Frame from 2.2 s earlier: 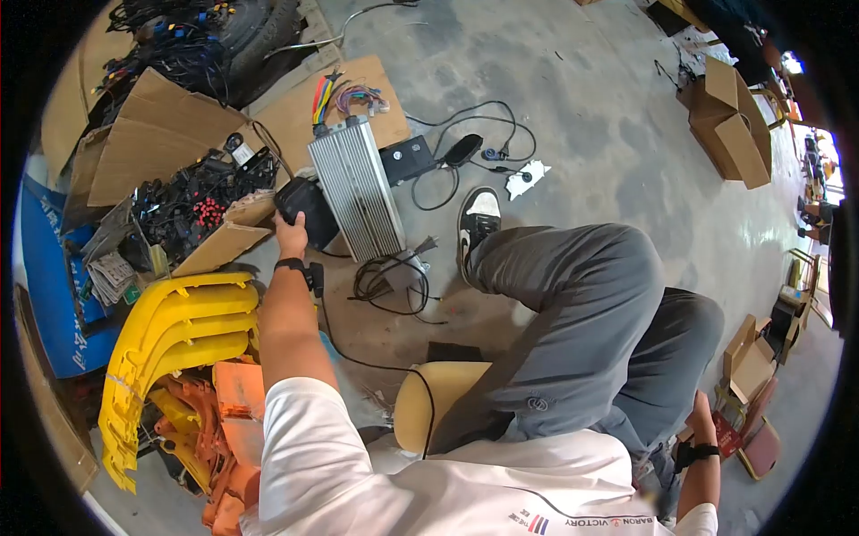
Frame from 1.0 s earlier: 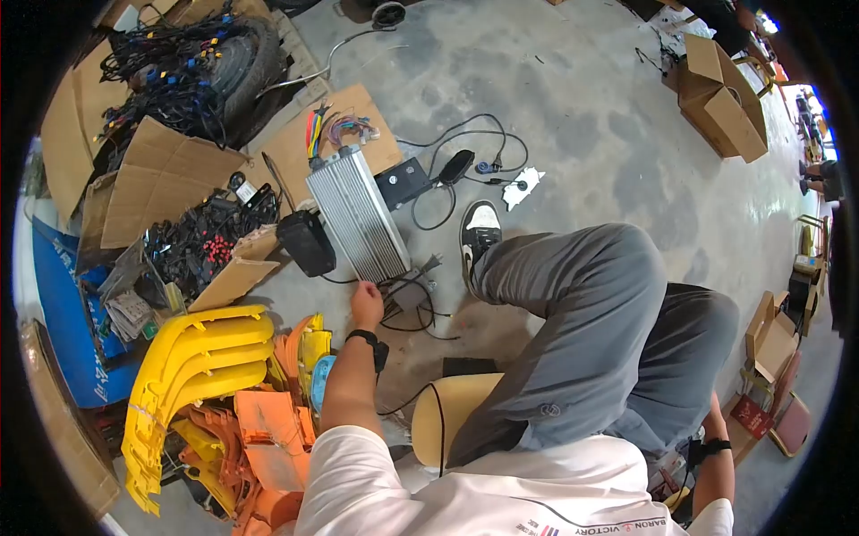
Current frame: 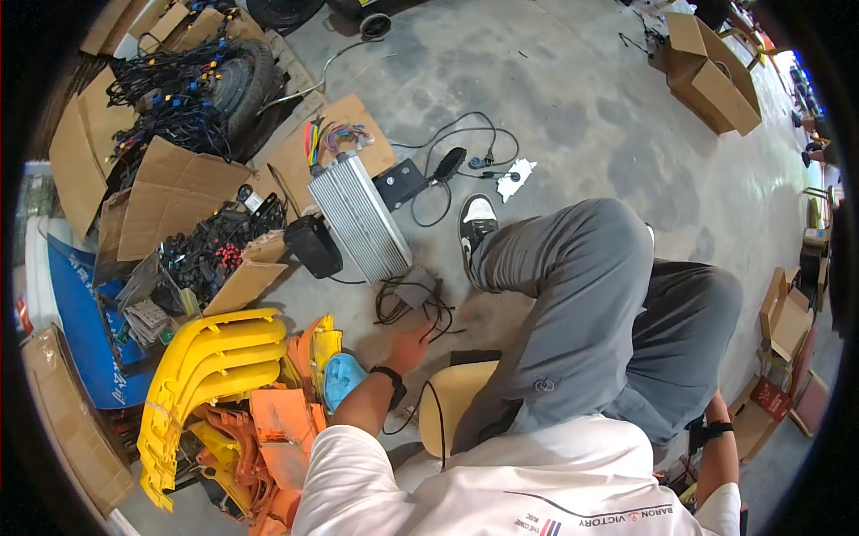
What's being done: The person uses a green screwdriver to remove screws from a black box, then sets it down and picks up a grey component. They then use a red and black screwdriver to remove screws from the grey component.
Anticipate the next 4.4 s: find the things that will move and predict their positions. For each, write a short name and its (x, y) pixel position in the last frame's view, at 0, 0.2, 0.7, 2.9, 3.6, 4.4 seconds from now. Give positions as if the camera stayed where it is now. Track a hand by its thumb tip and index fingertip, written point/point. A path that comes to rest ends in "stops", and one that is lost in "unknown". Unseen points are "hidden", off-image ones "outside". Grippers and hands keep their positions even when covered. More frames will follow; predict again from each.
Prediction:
grey and black component with cables: (417, 287) (417, 287) (417, 287) hidden (624, 194) (628, 168)
green-handled screwdriver: hidden hidden hidden hidden (694, 206) (648, 223)
left hand: (428, 337)/(433, 323) (424, 363)/(432, 355) (393, 347)/(391, 341) unknown

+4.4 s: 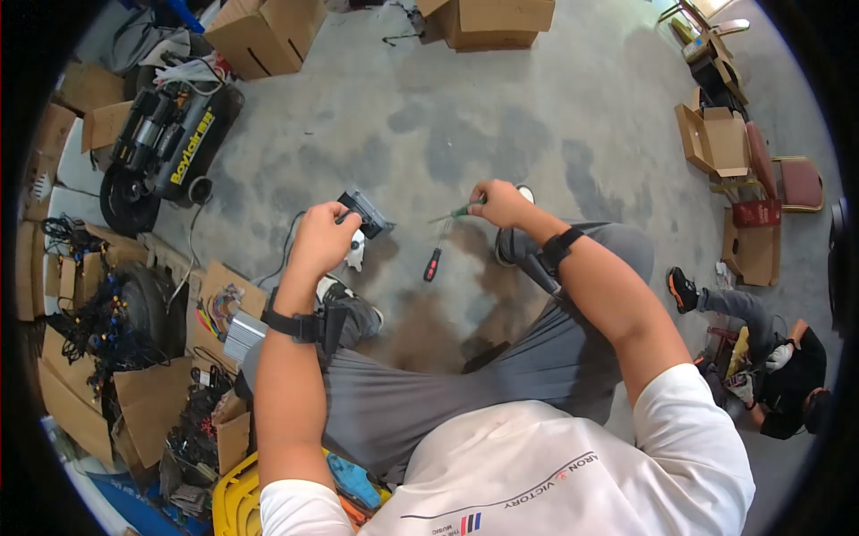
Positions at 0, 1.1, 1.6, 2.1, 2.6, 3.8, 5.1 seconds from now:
grey and black component with cables: (364, 214) (421, 167) (415, 230) (361, 188) (339, 178) (346, 192) (297, 181)
green-handled screwdriver: (459, 212) (491, 138) (450, 169) (415, 178) (412, 183) (415, 195) outside
left hand: (356, 214)/(347, 222) (373, 200)/(382, 191) (421, 231)/(411, 189) (379, 198)/(342, 155) (360, 185)/(330, 149) (364, 205)/(340, 169) (293, 170)/(274, 155)
right hand: (472, 212)/(476, 200) (461, 163)/(468, 178) (431, 206)/(428, 200) (438, 197)/(432, 173) (440, 202)/(425, 177) (433, 215)/(427, 193) (602, 8)/outside

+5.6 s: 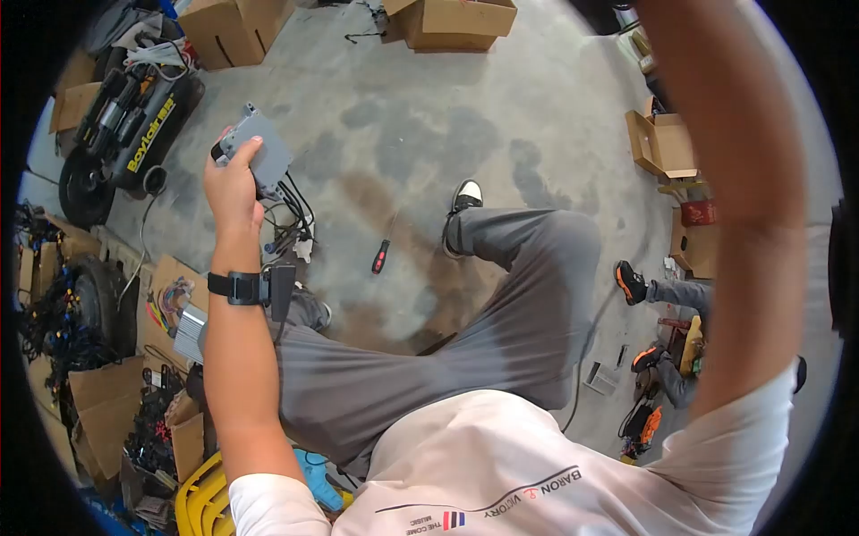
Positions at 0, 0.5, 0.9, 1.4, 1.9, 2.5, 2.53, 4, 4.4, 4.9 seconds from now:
grey and black component with cables: (253, 161) (249, 166) (271, 163) (263, 174) (262, 173) (288, 162) (287, 165) (257, 155) stops
green-handled screwdriver: (453, 162) (420, 230) (424, 233) stops
red and black screwdriver: (383, 252) (383, 252) (383, 252) (387, 250) (375, 224) (401, 112) (401, 116) (363, 120) (360, 120) (367, 125)

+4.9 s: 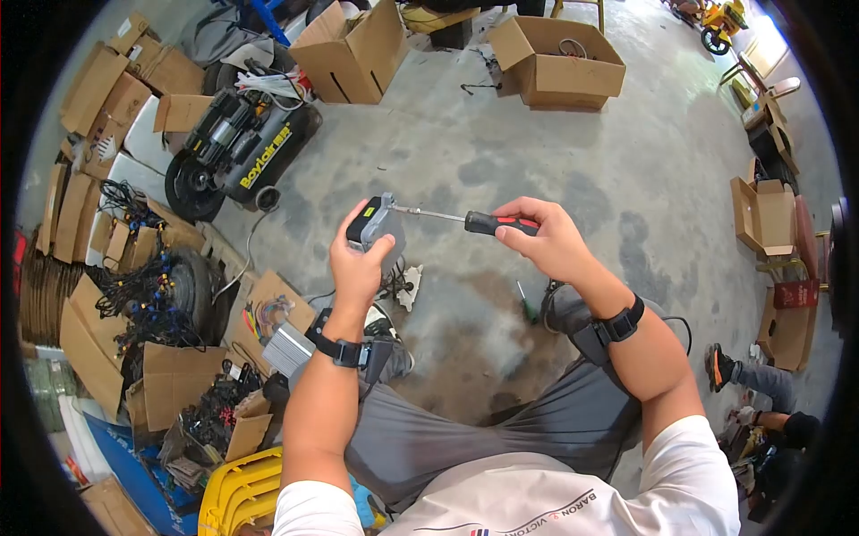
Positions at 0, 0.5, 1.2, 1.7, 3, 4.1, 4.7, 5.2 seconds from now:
red and black screwdriver: (475, 221) (481, 222) (465, 216) (470, 222) (466, 211) (466, 206) stops
right hand: (500, 234)/(499, 219) (499, 228)/(499, 222) (496, 224)/(489, 208) (491, 234)/(498, 222) (497, 216)/(498, 202) (504, 206)/(504, 180) (510, 193)/(507, 159) (502, 207)/(503, 172)

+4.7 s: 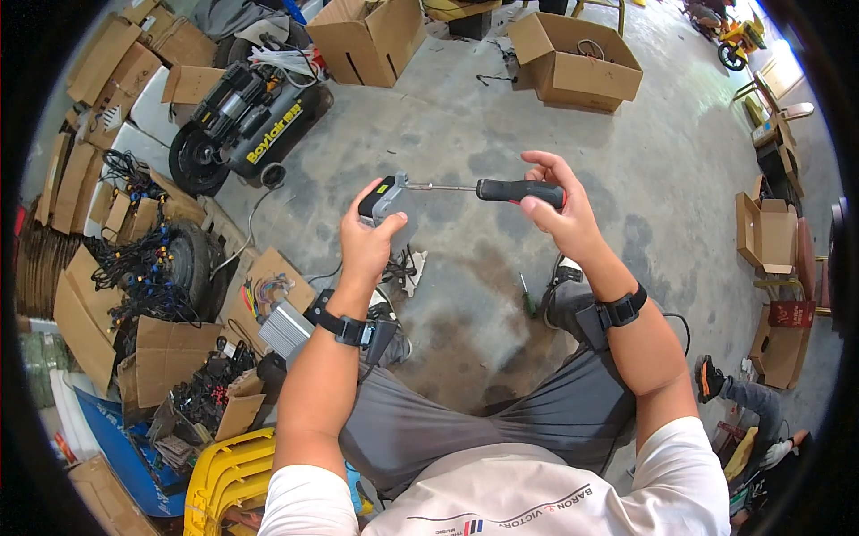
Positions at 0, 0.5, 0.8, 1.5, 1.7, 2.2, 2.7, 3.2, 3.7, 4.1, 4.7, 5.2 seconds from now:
red and black screwdriver: (487, 189) (487, 190) (488, 188) (486, 188) (489, 189) (493, 183) (492, 187) (493, 189) (490, 190) (492, 185) (492, 188) (512, 172)
right hand: (533, 184)/(531, 150) (523, 197)/(525, 163) (525, 201)/(526, 161) (529, 190)/(526, 160) (531, 194)/(528, 157) (527, 186)/(536, 152) (533, 197)/(537, 151) (527, 192)/(533, 155) (532, 189)/(535, 146) (534, 190)/(532, 150) (535, 180)/(537, 145) (550, 164)/(546, 153)

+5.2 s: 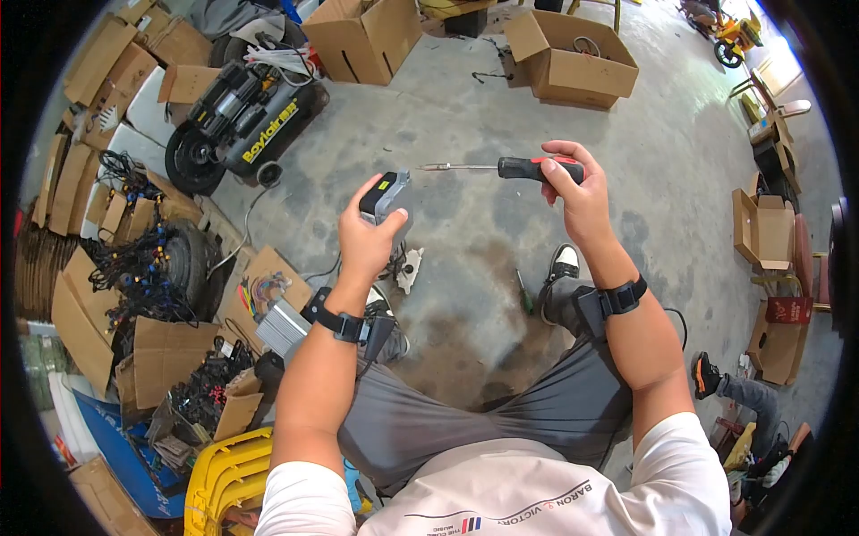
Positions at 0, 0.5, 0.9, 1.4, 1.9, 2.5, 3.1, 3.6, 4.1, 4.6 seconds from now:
grey and black component with cables: (385, 197) (453, 240) (449, 231) (436, 217) (413, 210) (455, 230) (463, 279) (444, 239) (448, 234) (451, 230)
red and black screwdriver: (507, 167) (507, 207) (508, 208) (513, 206) (500, 210) (509, 211) (499, 243) (515, 205) (505, 241) (519, 226)
left hand: (402, 211)/(384, 177) (437, 257)/(463, 212) (433, 251)/(467, 217) (430, 238)/(442, 189) (424, 220)/(408, 177) (426, 229)/(422, 195) (457, 249)/(468, 252) (448, 252)/(438, 197) (405, 218)/(427, 187) (383, 263)/(404, 272)
right hand: (545, 160)/(542, 148) (499, 215)/(490, 195) (497, 217)/(490, 198) (497, 214)/(495, 195) (478, 224)/(482, 196) (488, 243)/(482, 212) (498, 275)/(476, 240) (489, 221)/(496, 180) (476, 266)/(466, 201) (491, 244)/(468, 198)

